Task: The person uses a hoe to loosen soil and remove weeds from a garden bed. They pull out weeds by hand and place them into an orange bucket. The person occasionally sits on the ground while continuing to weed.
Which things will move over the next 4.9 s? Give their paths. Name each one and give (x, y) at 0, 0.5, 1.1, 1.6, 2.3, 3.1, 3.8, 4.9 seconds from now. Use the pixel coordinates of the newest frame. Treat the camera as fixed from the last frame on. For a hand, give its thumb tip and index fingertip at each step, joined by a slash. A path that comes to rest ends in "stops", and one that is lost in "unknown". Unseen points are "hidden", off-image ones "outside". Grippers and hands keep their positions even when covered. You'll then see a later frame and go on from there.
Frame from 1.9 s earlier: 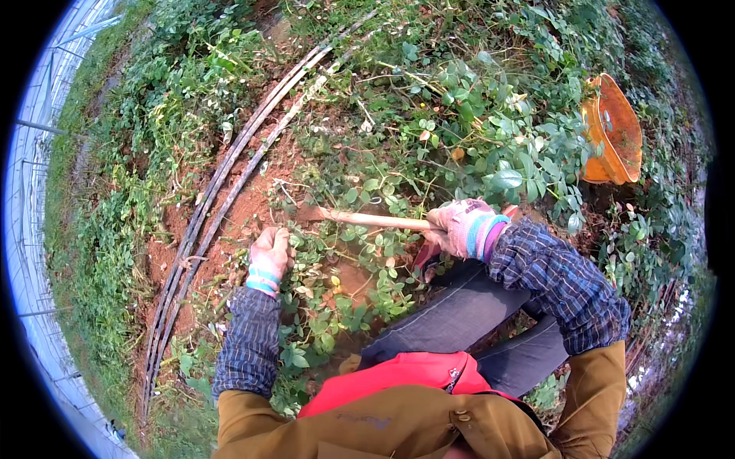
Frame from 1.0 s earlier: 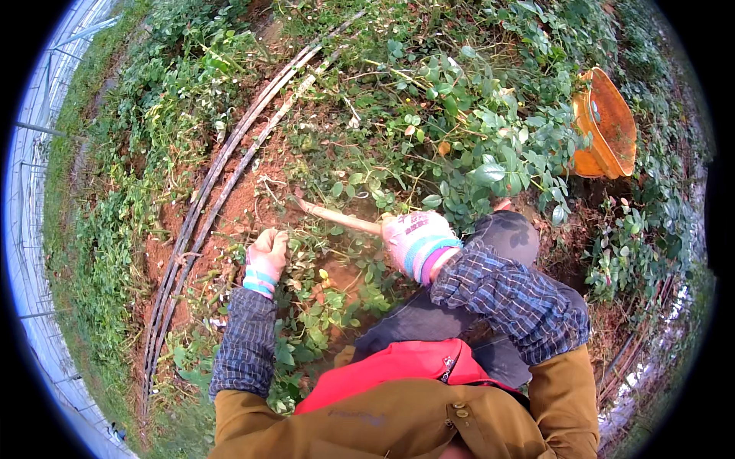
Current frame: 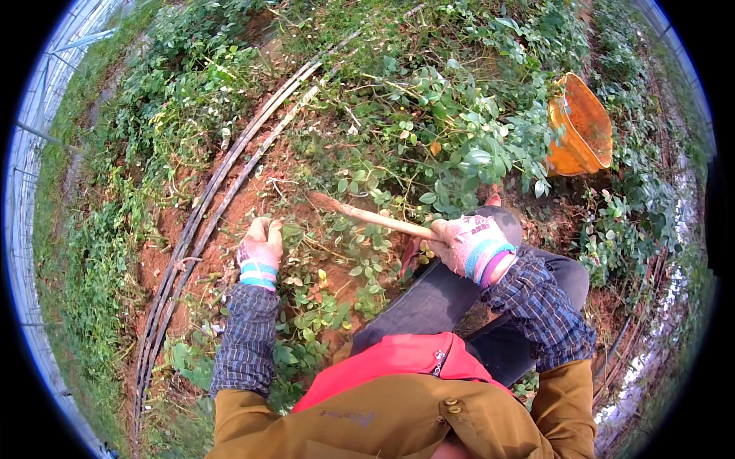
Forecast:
small wooden-handled hoe: (385, 221) (391, 223) (411, 230) (391, 220) (369, 222) (377, 225) (378, 228) (365, 240)
left hand: (275, 223)/(268, 223) (299, 216)/(286, 211) (240, 130)/(237, 134) (321, 176)/(313, 172) (248, 156)/(252, 151) (302, 184)/(281, 168) (266, 159)/(262, 154) (313, 171)/(306, 159)
right hand: (433, 244)/(443, 241) (442, 249)/(451, 248) (464, 265)/(465, 258) (415, 247)/(418, 248) (403, 245)/(411, 242) (415, 254)/(422, 250) (411, 252)/(412, 237) (386, 291)/(382, 278)

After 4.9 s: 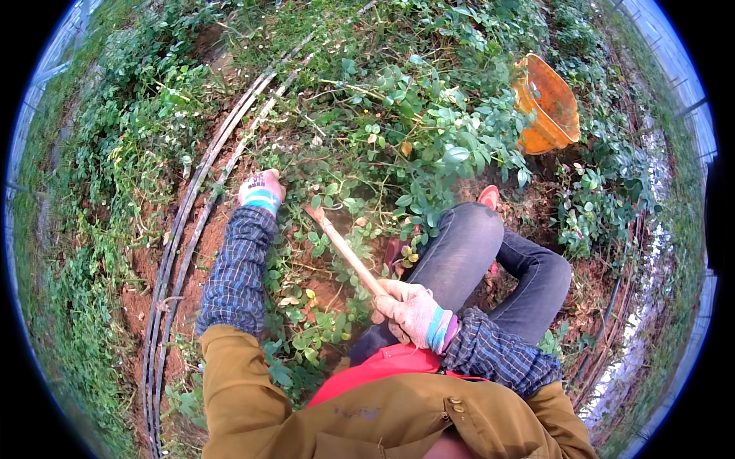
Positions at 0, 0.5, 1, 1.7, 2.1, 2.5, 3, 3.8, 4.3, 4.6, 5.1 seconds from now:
small wooden-handled hoe: (348, 255) (336, 245) (430, 244) (394, 186) (392, 177) (390, 171) (377, 174) (360, 171) (384, 175) (390, 178) (387, 183)
small clump of weeds: hidden hidden hidden hidden hidden hidden hidden hidden (217, 132) (105, 140) hidden
left hand: (281, 188)/(272, 177) (245, 158)/(235, 168) (222, 140)/(217, 135) (268, 149)/(275, 144) (267, 140)/(282, 140) (273, 145)/(270, 142) (259, 158)/(264, 148) (249, 162)/(237, 152) (216, 127)/(213, 126) (121, 128)/(115, 139) (255, 172)/(253, 149)
right hand: (379, 302)/(372, 290) (350, 281)/(344, 268) (497, 292)/(475, 282) (461, 199)/(455, 187) (442, 205)/(437, 194) (439, 189)/(432, 181) (412, 187)/(406, 176) (390, 185)/(385, 179) (429, 194)/(422, 184) (457, 203)/(453, 189) (459, 219)/(450, 210)

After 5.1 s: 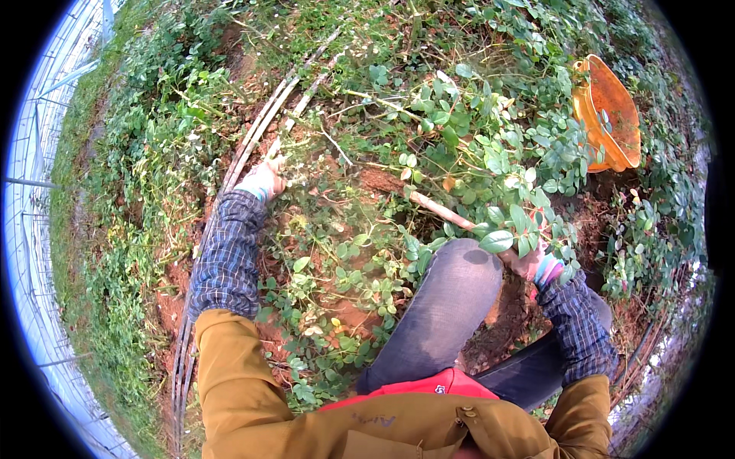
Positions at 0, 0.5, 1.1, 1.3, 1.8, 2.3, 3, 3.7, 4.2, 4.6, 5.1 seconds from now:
small wooden-handled hoe: (427, 203) (433, 210) (429, 203) (430, 202) (429, 209) (423, 209) (426, 203) (420, 198) (419, 200) (401, 197) (417, 206)
left hand: (283, 186)/(282, 160) (255, 149)/(258, 148) (238, 198)/(230, 163) (277, 181)/(276, 125) (296, 141)/(302, 119) (234, 145)/(242, 139) (277, 160)/(282, 153) (270, 167)/(273, 167) (272, 171)/(274, 170) (259, 155)/(259, 151) (297, 159)/(303, 156)
right hand: (501, 251)/(493, 238) (491, 255)/(493, 253) (491, 256)/(486, 247) (492, 256)/(486, 249) (490, 264)/(490, 264) (485, 265)/(485, 259) (480, 248)/(483, 227) (470, 225)/(469, 213) (478, 229)/(479, 220) (444, 224)/(441, 214) (483, 236)/(475, 229)

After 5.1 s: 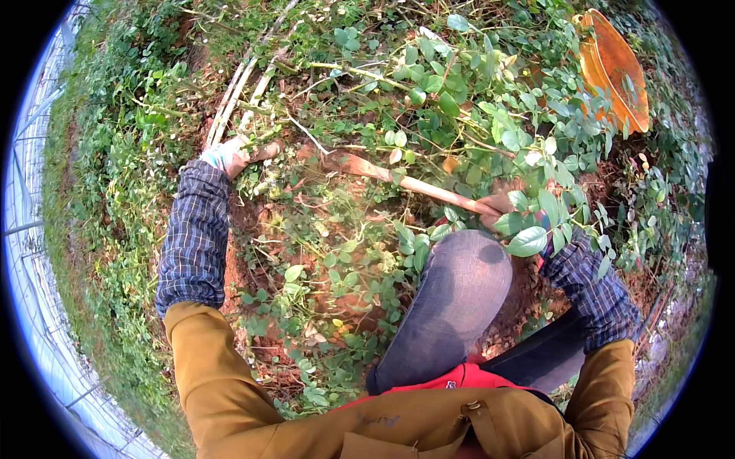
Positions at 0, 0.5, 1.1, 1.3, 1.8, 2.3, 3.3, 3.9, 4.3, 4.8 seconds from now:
small wooden-handled hoe: (411, 184) (427, 192) (409, 185) (394, 180) (371, 170) (432, 185) (385, 283) (360, 273) (368, 269) (371, 292)
handful of green weeds: hidden hidden (261, 163) (257, 162) (233, 153) (136, 172) hidden hidden hidden hidden
left hand: (268, 150)/(275, 144) (276, 148)/(287, 143) (256, 158)/(280, 145) (276, 156)/(280, 145) (234, 161)/(244, 146) (130, 171)/(129, 164) (413, 276)/(416, 268) (373, 260)/(381, 265) (359, 225)/(357, 222) (362, 256)/(360, 250)
right hand: (488, 214)/(479, 205) (495, 217)/(492, 208) (503, 216)/(502, 207) (489, 211)/(488, 203) (459, 201)/(445, 201) (537, 233)/(527, 224) (433, 348)/(427, 331) (385, 328)/(378, 324) (366, 286)/(359, 284) (376, 309)/(374, 297)

